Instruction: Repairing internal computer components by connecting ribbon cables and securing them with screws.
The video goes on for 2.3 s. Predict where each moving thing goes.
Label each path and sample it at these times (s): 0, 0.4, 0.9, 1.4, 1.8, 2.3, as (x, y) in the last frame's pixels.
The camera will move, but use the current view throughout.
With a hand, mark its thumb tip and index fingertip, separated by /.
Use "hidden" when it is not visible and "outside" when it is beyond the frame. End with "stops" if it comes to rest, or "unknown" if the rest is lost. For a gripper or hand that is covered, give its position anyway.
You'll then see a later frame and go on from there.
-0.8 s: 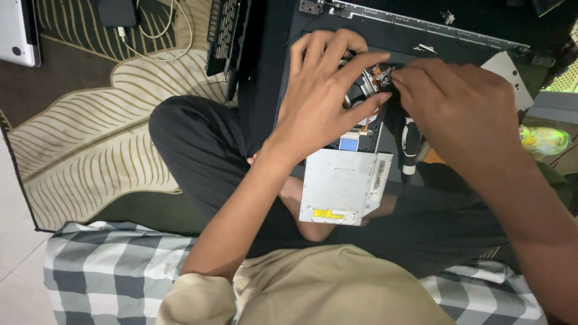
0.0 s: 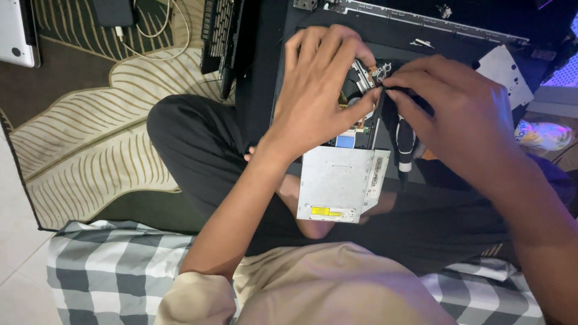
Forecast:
optical drive laser mechanism: (358, 85) (359, 86) (371, 92) (365, 94) stops
left hand: (379, 85)/(367, 64) (380, 83)/(374, 60) (404, 104)/(405, 63) (389, 111)/(390, 84) (388, 112)/(390, 80) (389, 111)/(379, 69)
right hand: (393, 89)/(388, 80) (412, 91)/(411, 74) (476, 219)/(474, 210) (444, 207)/(444, 208) stops

